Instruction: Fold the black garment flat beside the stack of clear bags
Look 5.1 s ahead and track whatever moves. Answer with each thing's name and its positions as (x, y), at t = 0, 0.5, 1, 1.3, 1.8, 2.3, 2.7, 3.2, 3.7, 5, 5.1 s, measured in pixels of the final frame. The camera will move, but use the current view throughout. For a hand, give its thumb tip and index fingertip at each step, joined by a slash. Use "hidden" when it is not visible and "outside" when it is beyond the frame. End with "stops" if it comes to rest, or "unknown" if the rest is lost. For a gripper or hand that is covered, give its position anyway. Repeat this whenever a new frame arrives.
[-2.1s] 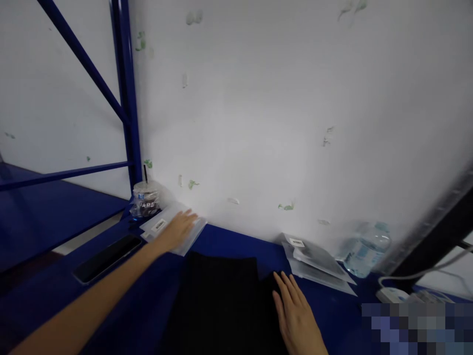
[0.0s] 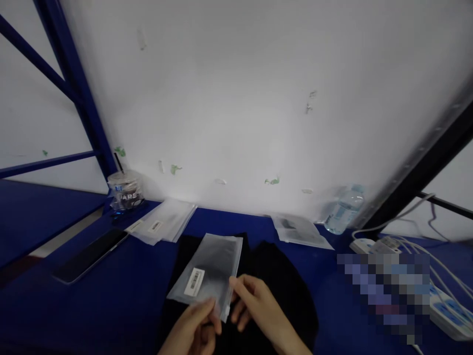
black garment: (248, 281) (248, 281) (248, 281) (248, 281) (248, 281) (248, 281) (228, 290) (230, 296) (237, 295) hidden hidden
clear zip bag with barcode label: (208, 273) (206, 291) (205, 295) (204, 297) (205, 301) (159, 222) stops
right hand: (229, 279)/(229, 297) (235, 264)/(241, 278) (243, 264)/(245, 280) (238, 284)/(236, 291) (223, 271)/(223, 282) (236, 297)/(241, 322) (226, 300)/(221, 295) (264, 286)/(270, 264) (301, 274)/(305, 266) unknown

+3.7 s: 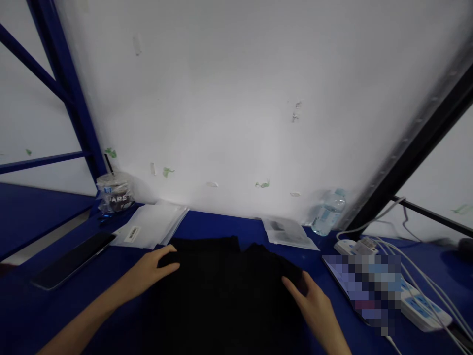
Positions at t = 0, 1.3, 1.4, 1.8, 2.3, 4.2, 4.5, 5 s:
black garment: (225, 296) hidden hidden (219, 290) (226, 290) (206, 290) stops
frosted clear zip bag: (288, 233) (288, 233) (288, 233) (288, 233) (288, 233) (230, 256) (212, 290) (207, 308)

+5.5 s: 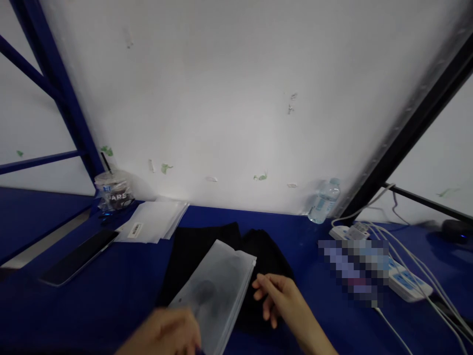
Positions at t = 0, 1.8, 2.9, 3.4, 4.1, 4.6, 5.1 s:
black garment: (255, 286) (255, 286) (226, 280) (230, 280) (224, 282) (230, 272) (233, 270)
frosted clear zip bag: (214, 294) (152, 218) (151, 221) stops
left hand: (197, 304)/(197, 319) (175, 215)/(175, 210) (178, 248)/(181, 242) (161, 292)/(173, 282) (172, 267)/(187, 249) (187, 230)/(188, 219) (207, 280)/(213, 253)
right hand: (255, 273)/(252, 286) (226, 272)/(223, 263) (287, 250)/(288, 245) (288, 266)/(283, 264) (256, 261)/(246, 246) (259, 228)/(256, 226) (269, 224)/(268, 229)

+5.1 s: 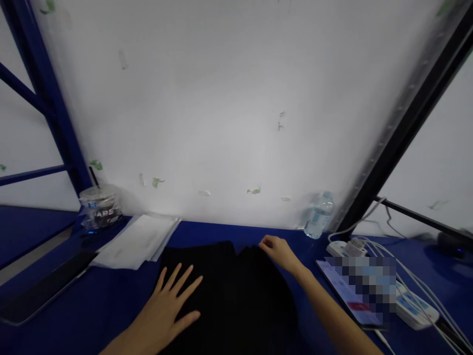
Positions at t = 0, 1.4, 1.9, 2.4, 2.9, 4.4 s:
black garment: (222, 301) (217, 297) (217, 307) (213, 282) (213, 282) (211, 292)
left hand: (194, 313)/(201, 279) (219, 326)/(225, 288) (204, 266)/(203, 249) (195, 268)/(199, 250) (194, 269)/(198, 252) (176, 252)/(179, 255)
right hand: (262, 243)/(261, 249) (228, 309)/(229, 275) (245, 262)/(251, 247) (246, 267)/(251, 249) (248, 266)/(252, 250) (267, 260)/(266, 265)

